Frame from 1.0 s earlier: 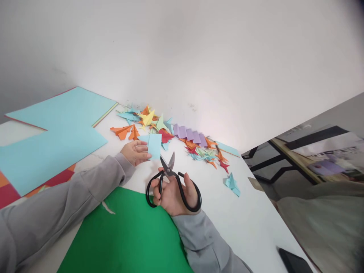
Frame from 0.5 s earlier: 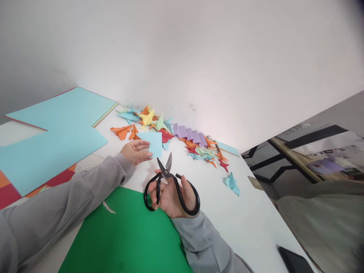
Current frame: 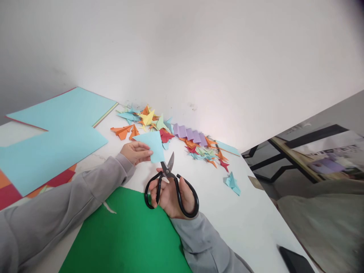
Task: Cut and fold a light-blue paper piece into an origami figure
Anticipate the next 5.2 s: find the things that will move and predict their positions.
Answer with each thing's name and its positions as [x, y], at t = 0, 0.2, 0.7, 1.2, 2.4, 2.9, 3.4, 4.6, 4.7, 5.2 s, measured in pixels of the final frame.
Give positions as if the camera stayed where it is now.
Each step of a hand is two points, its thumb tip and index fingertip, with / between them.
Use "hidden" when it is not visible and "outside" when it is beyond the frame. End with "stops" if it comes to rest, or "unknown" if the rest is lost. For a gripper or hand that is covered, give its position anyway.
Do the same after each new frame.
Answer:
folded light-blue paper square: [149, 143] [149, 143] [145, 142] [146, 146] [143, 149] stops
left hand: [155, 152]/[148, 149] [155, 153]/[147, 150] [154, 143]/[158, 154] [161, 159]/[159, 164] [162, 160]/[165, 165] [161, 160]/[162, 162] [159, 162]/[161, 164] [159, 159]/[161, 164] stops
right hand: [179, 176]/[158, 167] [181, 174]/[161, 162] [183, 170]/[158, 162] [175, 187]/[158, 164] [187, 169]/[154, 168] [185, 169]/[155, 166] [186, 169]/[154, 163] [186, 170]/[152, 166] [183, 169]/[152, 165] [189, 169]/[155, 162]

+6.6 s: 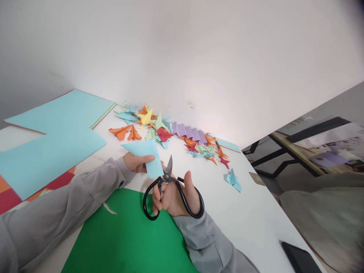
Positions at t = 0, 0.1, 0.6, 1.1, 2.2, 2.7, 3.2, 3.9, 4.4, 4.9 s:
folded light-blue paper square: [143, 149] [143, 149] [142, 149] [143, 148] [144, 150] [143, 147] [145, 153] [145, 153] [145, 152] [147, 155]
left hand: [157, 157]/[162, 161] [157, 156]/[162, 160] [157, 156]/[162, 159] [156, 153]/[157, 154] [157, 155]/[160, 157] [155, 152]/[156, 151] [158, 158]/[160, 162] [158, 157]/[161, 160] [154, 156]/[161, 155] [158, 160]/[164, 160]
right hand: [186, 167]/[153, 162] [188, 167]/[154, 161] [189, 167]/[153, 165] [186, 168]/[153, 166] [187, 166]/[155, 161] [190, 166]/[154, 164] [188, 166]/[153, 171] [186, 166]/[157, 160] [189, 166]/[158, 158] [189, 166]/[156, 160]

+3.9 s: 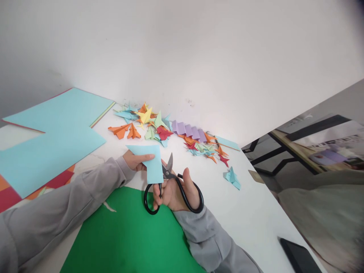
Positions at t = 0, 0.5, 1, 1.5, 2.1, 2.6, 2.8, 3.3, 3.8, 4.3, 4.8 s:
folded light-blue paper square: [145, 151] [145, 150] [147, 154] [146, 152] [147, 152] [144, 149] [143, 147] [145, 149] [146, 151] [148, 154] [149, 158]
left hand: [157, 155]/[161, 158] [154, 154]/[161, 153] [158, 159]/[163, 158] [156, 156]/[164, 156] [158, 156]/[164, 157] [152, 151]/[156, 146] [150, 149]/[154, 145] [147, 147]/[151, 144] [149, 149]/[152, 145] [157, 158]/[163, 156] [160, 159]/[162, 157]
right hand: [186, 164]/[156, 159] [188, 164]/[158, 156] [188, 164]/[156, 159] [187, 165]/[157, 158] [187, 164]/[157, 159] [194, 163]/[161, 156] [191, 162]/[159, 157] [192, 164]/[158, 161] [188, 164]/[160, 161] [188, 164]/[159, 161] [190, 160]/[161, 155]

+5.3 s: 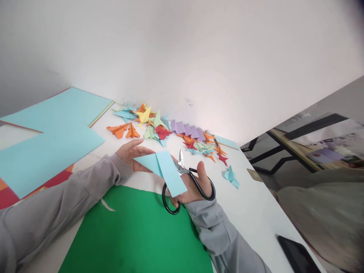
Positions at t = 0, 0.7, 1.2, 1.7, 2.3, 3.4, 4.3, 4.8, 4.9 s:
black-handled scissors: [184, 174] [176, 183] [177, 181] [175, 181] [181, 173] [207, 184] [214, 190] stops
folded light-blue paper square: [152, 163] [142, 180] [142, 178] [142, 181] [142, 181] [157, 174] [147, 173] [158, 158] [162, 153]
light-blue paper strip: [172, 174] [163, 188] [163, 186] [164, 190] [163, 191] [158, 193] [112, 188] [75, 168] [67, 164]
left hand: [145, 140]/[154, 152] [155, 169]/[154, 174] [154, 167]/[146, 172] [155, 170]/[150, 174] [156, 169]/[146, 172] [153, 169]/[152, 162] [113, 168]/[113, 168] [142, 155]/[140, 145] [157, 142]/[148, 138]
right hand: [198, 160]/[166, 157] [184, 164]/[156, 169] [190, 162]/[157, 168] [186, 164]/[154, 169] [194, 159]/[163, 160] [203, 184]/[208, 176] [159, 176]/[157, 177] [169, 163]/[165, 161] [172, 160]/[168, 157]

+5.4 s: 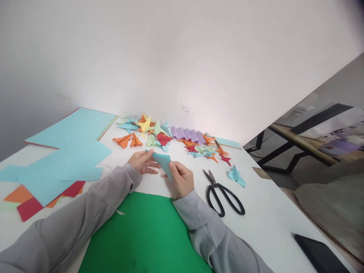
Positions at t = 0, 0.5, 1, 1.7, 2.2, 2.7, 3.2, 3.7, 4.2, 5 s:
left hand: [155, 149]/[157, 154] [157, 151]/[158, 153] [159, 154]/[159, 154] [158, 166]/[158, 153] [160, 168]/[163, 163] [157, 165]/[162, 160] [158, 181]/[165, 161] [162, 174]/[162, 168] [163, 169]/[160, 170] [163, 164]/[154, 158]
right hand: [169, 163]/[164, 165] [169, 164]/[166, 162] [172, 161]/[168, 170] [170, 164]/[169, 171] [171, 165]/[168, 157] [172, 173]/[166, 163] [168, 170]/[168, 163] [165, 173]/[166, 168] [167, 168]/[167, 171] [167, 166]/[169, 168]

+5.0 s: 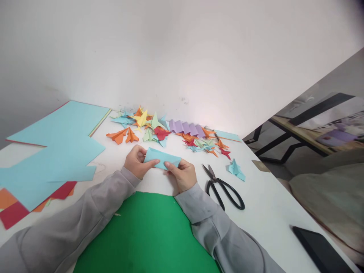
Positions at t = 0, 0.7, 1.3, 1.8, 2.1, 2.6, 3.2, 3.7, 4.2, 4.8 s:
folded light-blue paper square: [162, 159] [161, 163] [161, 163] [160, 163] [161, 163] [160, 163] [160, 163] [161, 164] [161, 164] [162, 173]
left hand: [160, 161]/[151, 155] [160, 159]/[154, 161] [159, 157]/[153, 162] [158, 157]/[152, 160] [157, 157]/[152, 160] [159, 157]/[152, 160] [159, 156]/[152, 159] [159, 157]/[152, 160] [159, 157]/[152, 160] [160, 164]/[154, 168]

